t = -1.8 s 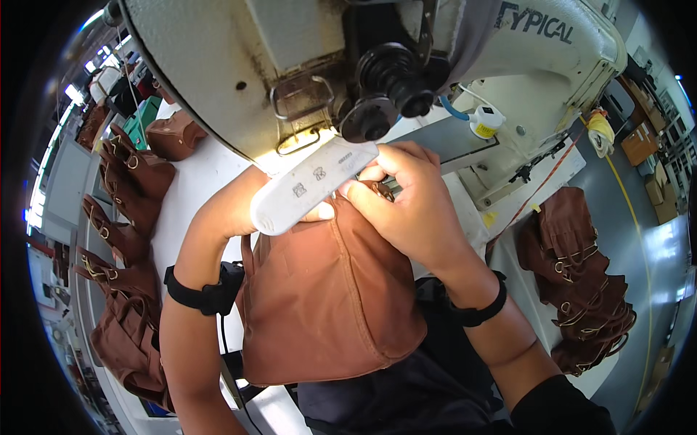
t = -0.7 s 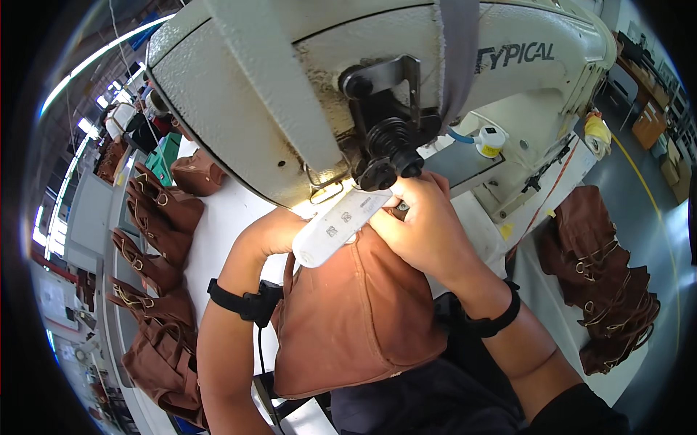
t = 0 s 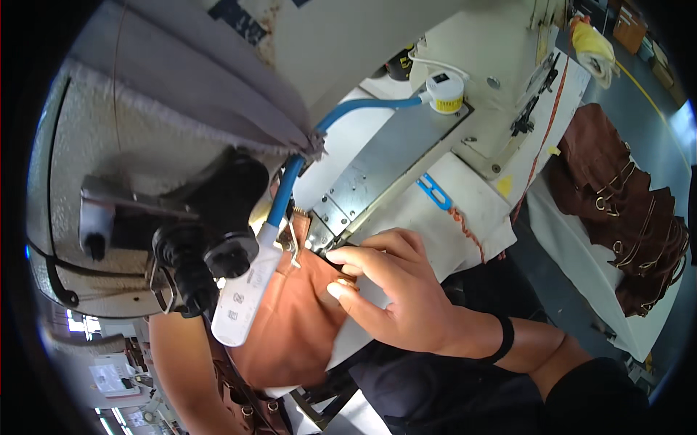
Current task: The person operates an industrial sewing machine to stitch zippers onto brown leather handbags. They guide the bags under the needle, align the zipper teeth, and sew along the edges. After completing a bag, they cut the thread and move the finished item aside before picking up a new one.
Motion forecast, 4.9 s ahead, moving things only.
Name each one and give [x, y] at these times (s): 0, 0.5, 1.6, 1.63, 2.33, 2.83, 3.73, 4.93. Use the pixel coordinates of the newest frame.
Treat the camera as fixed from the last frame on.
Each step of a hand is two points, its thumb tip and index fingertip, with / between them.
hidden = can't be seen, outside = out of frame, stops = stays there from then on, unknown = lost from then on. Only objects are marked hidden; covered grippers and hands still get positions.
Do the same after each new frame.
brown leather handbag: [289, 310] [274, 281] [282, 272] [282, 271] [280, 276] [284, 273] [280, 301] [277, 276]
left hand: [270, 240]/[268, 205] [331, 290]/[303, 252] [351, 288]/[301, 255] [351, 288]/[298, 256] [357, 293]/[312, 260] [343, 295]/[318, 281] [376, 292]/[317, 256] [329, 271]/[314, 254]
right hand: [342, 286]/[341, 256] [334, 277]/[342, 275] [340, 281]/[326, 275] [337, 285]/[326, 278] [358, 263]/[335, 265] [336, 267]/[325, 273] [336, 260]/[339, 272] [347, 275]/[336, 260]

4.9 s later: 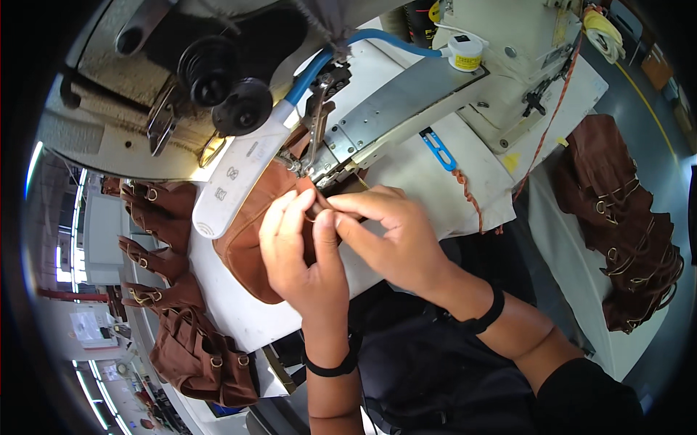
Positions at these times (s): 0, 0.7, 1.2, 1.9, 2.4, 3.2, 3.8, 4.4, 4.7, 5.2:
brown leather handbag: [265, 212] [260, 242] [257, 240] [268, 209] [266, 183] [272, 196] [257, 211] [253, 207] [247, 194] [249, 174]
left hand: [319, 214]/[306, 194] [311, 211]/[292, 195] [299, 203]/[288, 191] [289, 185]/[285, 183] [302, 223]/[295, 200] [317, 235]/[309, 199] [335, 238]/[321, 207] [329, 227]/[311, 191] [318, 220]/[312, 190] [315, 216]/[309, 187]
right hand: [338, 220]/[328, 204] [335, 213]/[324, 198] [327, 202]/[330, 192] [349, 222]/[346, 192] [324, 199]/[324, 166] [341, 215]/[332, 203] [337, 212]/[329, 212] [331, 184]/[338, 199] [333, 163]/[358, 174] [347, 156]/[354, 149]

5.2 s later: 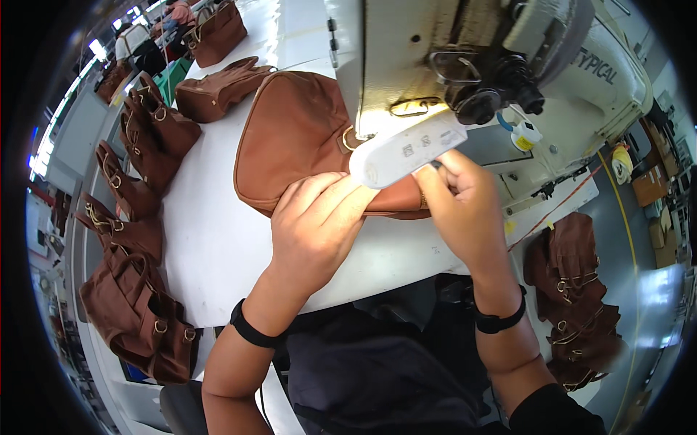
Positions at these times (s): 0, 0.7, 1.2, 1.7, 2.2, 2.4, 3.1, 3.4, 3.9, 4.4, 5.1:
brown leather handbag: [310, 141] [311, 145] [308, 154] [305, 157] [302, 154] [303, 152] [296, 150] [295, 150] [293, 147] [300, 134] [362, 154]
left hand: [353, 211]/[372, 182] [351, 208]/[371, 182] [343, 210]/[362, 185] [341, 213]/[360, 187] [342, 208]/[359, 180] [349, 208]/[369, 176] [338, 204]/[355, 175] [349, 204]/[353, 179] [343, 205]/[359, 172] [384, 233]/[360, 164] [350, 197]/[363, 177]
right hand: [416, 170]/[416, 167] [405, 173]/[419, 161] [400, 172]/[414, 169] [400, 175]/[414, 172] [401, 170]/[414, 167] [400, 166]/[411, 165] [400, 164]/[413, 164] [400, 162]/[412, 160] [399, 159]/[412, 157] [400, 173]/[409, 172] [386, 143]/[402, 138]

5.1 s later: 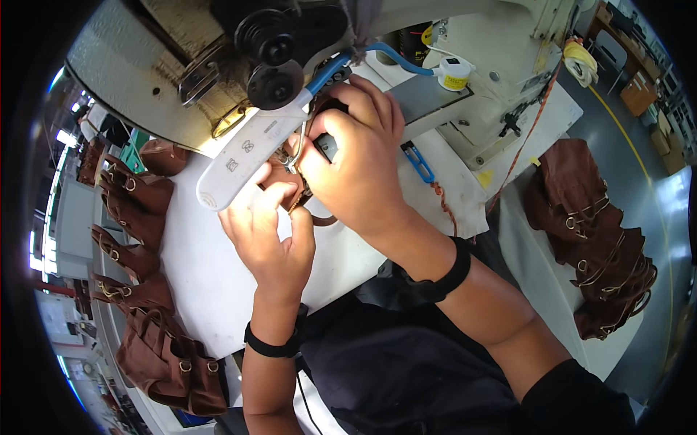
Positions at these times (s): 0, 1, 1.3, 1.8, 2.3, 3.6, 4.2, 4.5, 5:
brown leather handbag: [281, 163] [301, 149] [306, 145] [303, 151] [307, 150] [312, 136] [281, 132] [277, 130] [233, 116]
left hand: [288, 206]/[286, 185] [298, 209]/[285, 187] [299, 217]/[292, 193] [296, 209]/[289, 188] [289, 200]/[287, 185] [286, 191]/[285, 177] [284, 186]/[277, 170] [279, 182]/[280, 167] [291, 193]/[286, 176]
right hand: [300, 143]/[314, 132] [305, 202]/[302, 202] [311, 199]/[299, 207] [313, 190]/[301, 201] [308, 187]/[304, 197] [306, 162]/[303, 165] [353, 164]/[345, 157] [502, 103]/[478, 87] unknown

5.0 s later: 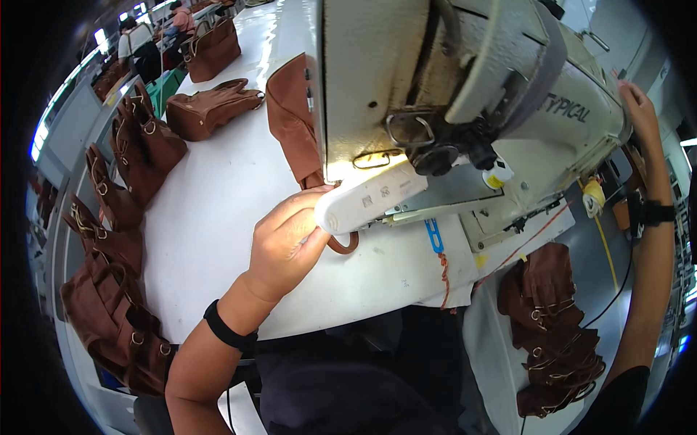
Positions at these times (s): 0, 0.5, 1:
right hand: [613, 83]/[609, 83] [610, 159]/[607, 151] [621, 114]/[612, 112]

